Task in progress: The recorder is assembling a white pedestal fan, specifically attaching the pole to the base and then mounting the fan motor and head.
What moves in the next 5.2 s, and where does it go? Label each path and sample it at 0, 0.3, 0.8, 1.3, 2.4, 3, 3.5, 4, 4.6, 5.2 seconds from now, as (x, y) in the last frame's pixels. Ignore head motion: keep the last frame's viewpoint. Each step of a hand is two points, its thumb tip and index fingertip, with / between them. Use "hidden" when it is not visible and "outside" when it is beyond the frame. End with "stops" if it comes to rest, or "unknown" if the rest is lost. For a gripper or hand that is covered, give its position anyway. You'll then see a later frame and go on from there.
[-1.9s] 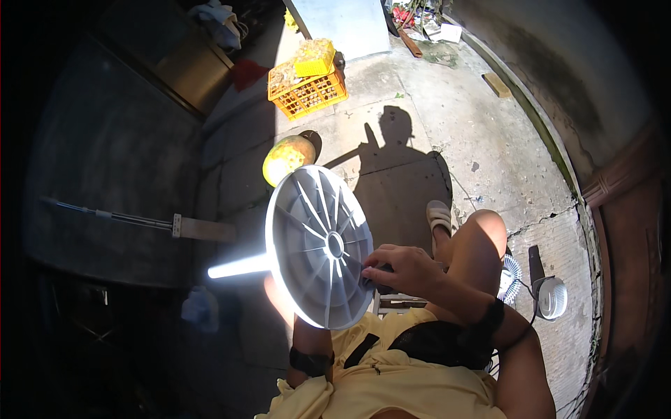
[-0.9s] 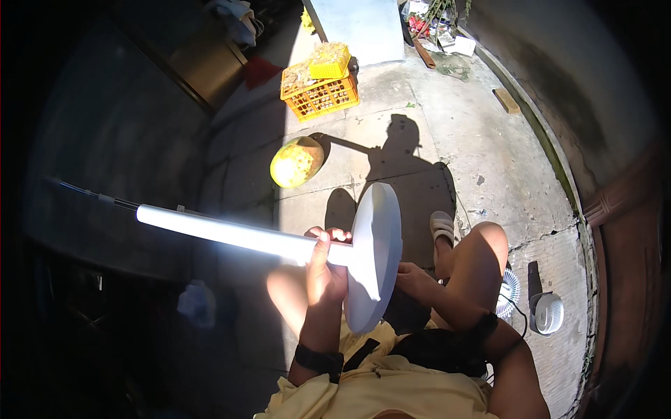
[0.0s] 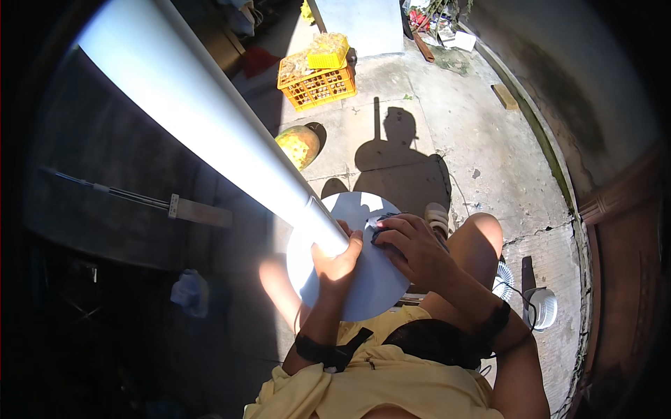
white fan pole with round base: (315, 222) (316, 226) (312, 232) (305, 236) (393, 220) (374, 223) (373, 234) (364, 239) (370, 236) (365, 246)
dark gray cloth: (382, 226) (385, 265) (380, 279) (428, 251) (461, 258) (458, 240) (459, 240) (455, 237) (457, 232) (478, 254)
left hand: (358, 231)/(349, 231) (356, 236)/(348, 233) (351, 237)/(343, 237) (345, 239)/(333, 236) (418, 236)/(411, 233) (411, 237)/(405, 232) (411, 242)/(406, 237) (404, 241)/(399, 237) (410, 241)/(405, 237) (409, 245)/(405, 241)
right hand: (388, 253)/(382, 237) (383, 288)/(380, 279) (377, 285)/(371, 271) (377, 262)/(375, 251) (459, 262)/(459, 240) (443, 246)/(445, 236) (447, 244)/(449, 236) (445, 239)/(448, 233) (449, 231)/(452, 225) (439, 251)/(443, 248)

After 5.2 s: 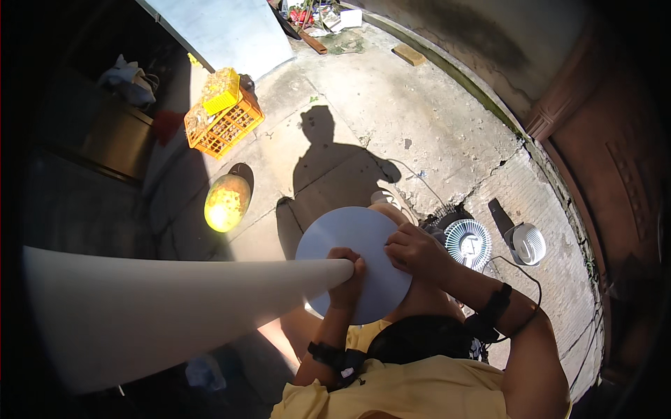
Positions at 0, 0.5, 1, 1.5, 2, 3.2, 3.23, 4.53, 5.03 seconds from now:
white fan pole with round base: (317, 277) (317, 273) (316, 257) (327, 271) (321, 272) (322, 277) (323, 276) (328, 259) (329, 272)
dark gray cloth: (432, 235) (427, 239) (420, 215) (413, 192) (422, 191) (398, 254) (397, 250) (427, 258) (425, 266)
right hand: (391, 249)/(392, 245) (389, 253)/(387, 245) (371, 205)/(369, 202) (376, 201)/(372, 199) (388, 210)/(385, 208) (401, 260)/(398, 250) (400, 258)/(397, 249) (392, 287)/(388, 280) (395, 313)/(386, 303)

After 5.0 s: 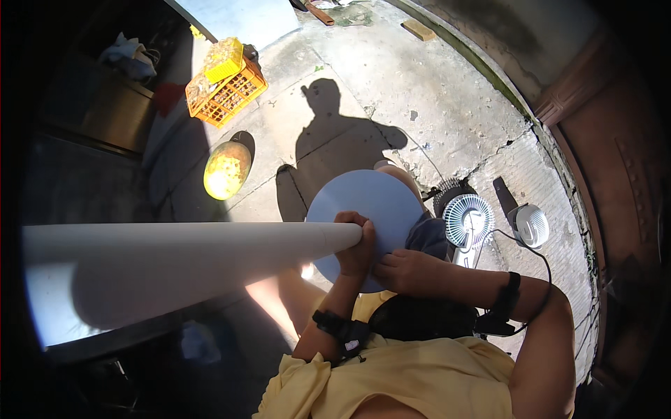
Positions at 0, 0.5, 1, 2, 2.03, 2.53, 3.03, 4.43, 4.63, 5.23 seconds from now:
dark gray cloth: (426, 237) (427, 239) (447, 222) (446, 192) (453, 199) (407, 185) (444, 197) (402, 178) (428, 203) (428, 180)
right hand: (393, 285)/(385, 273) (399, 284)/(391, 279) (417, 240)/(407, 231) (409, 205)/(404, 194) (411, 209)/(407, 200) (406, 197)/(400, 184) (402, 208)/(395, 198) (396, 191)/(388, 181) (428, 224)/(418, 216) (431, 183)/(427, 176)

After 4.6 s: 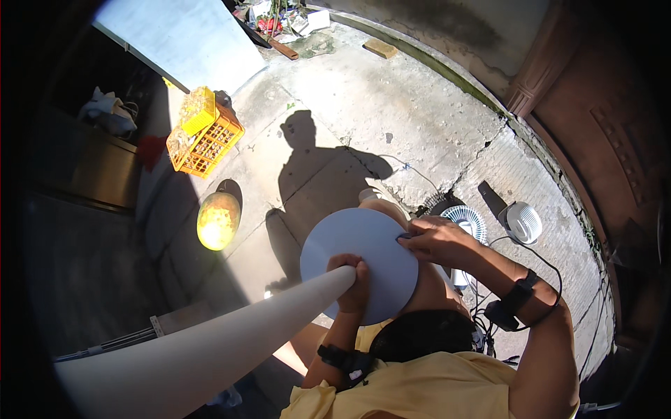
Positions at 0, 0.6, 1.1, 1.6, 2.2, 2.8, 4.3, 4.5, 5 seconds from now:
white fan pole with round base: (323, 290) (319, 284) (323, 283) (323, 289) (323, 289) (321, 273) (248, 311) (244, 315) (253, 285)
dark gray cloth: (413, 229) (410, 206) (454, 191) (369, 235) (357, 207) (420, 254) (334, 226) (327, 250) (315, 249)
left hand: (358, 260)/(351, 259) (359, 262)/(350, 260) (361, 256)/(352, 255) (359, 260)/(351, 259) (359, 260)/(351, 259) (355, 252)/(346, 254) (243, 283)/(249, 288) (244, 285)/(249, 292) (282, 269)/(277, 276)
right hand: (417, 250)/(406, 243) (414, 209)/(409, 202) (408, 194)/(403, 184) (386, 250)/(365, 232) (334, 234)/(318, 231) (398, 297)/(385, 288) (344, 231)/(328, 189) (346, 257)/(320, 221) (312, 227)/(297, 188)

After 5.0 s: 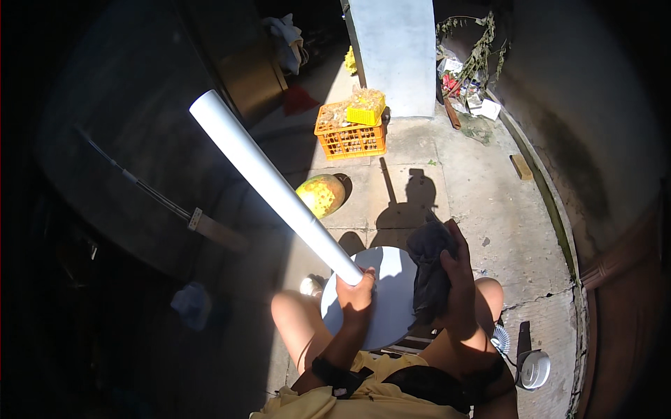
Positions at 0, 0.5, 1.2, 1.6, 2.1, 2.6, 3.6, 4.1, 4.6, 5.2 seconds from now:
white fan pole with round base: (338, 260) (395, 267) (388, 255) (377, 281) (367, 286) (367, 298) (379, 291) (390, 285) (399, 287) (405, 288)
dark gray cloth: (430, 267) (423, 266) (402, 270) (390, 267) (390, 279) (372, 288) (392, 270) (403, 260) (467, 224) (427, 272)
left hand: (370, 268)/(361, 269) (399, 282)/(385, 273) (387, 286)/(352, 238) (361, 287)/(350, 271) (310, 295)/(310, 278) (334, 320)/(334, 298) (390, 291)/(386, 257) (390, 303)/(388, 272) (396, 298)/(389, 283) (408, 291)/(398, 282)
right hand: (445, 251)/(447, 221) (407, 252)/(453, 196) (387, 273)/(399, 252) (382, 282)/(386, 260) (384, 289)/(386, 271) (362, 309)/(362, 284) (366, 297)/(375, 269) (396, 264)/(412, 244) (492, 197)/(486, 185) (422, 263)/(461, 222)

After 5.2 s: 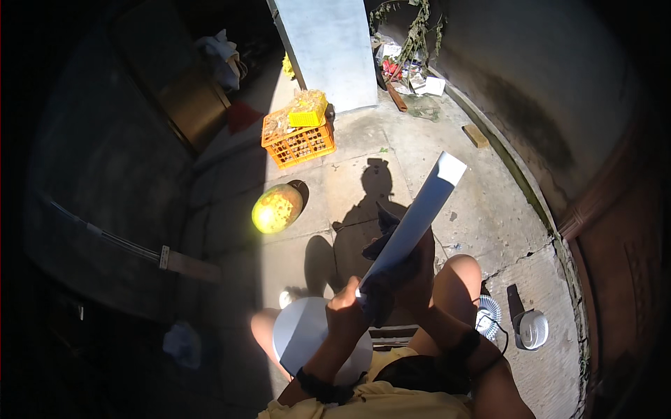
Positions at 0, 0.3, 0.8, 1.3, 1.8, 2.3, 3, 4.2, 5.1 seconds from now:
white fan pole with round base: (369, 287) (379, 293) (390, 297) (371, 281) (375, 280) (375, 288) (334, 292) (438, 201) (461, 238)
dark gray cloth: (386, 267) (455, 211) (419, 267) (388, 277) (408, 269) (374, 291) (404, 274) (472, 228) (487, 239)
left hand: (375, 288)/(363, 281) (380, 298)/(375, 284) (407, 305)/(410, 289) (376, 274)/(370, 270) (392, 285)/(381, 272) (395, 300)/(388, 276) (349, 289)/(339, 278) (259, 317)/(251, 305) (264, 321)/(263, 314)
right hand: (378, 260)/(410, 209) (463, 190)/(468, 161) (428, 248)/(428, 209) (374, 271)/(399, 237) (392, 262)/(418, 228) (362, 297)/(385, 265) (384, 281)/(396, 248) (477, 211)/(485, 199) (490, 220)/(494, 205)

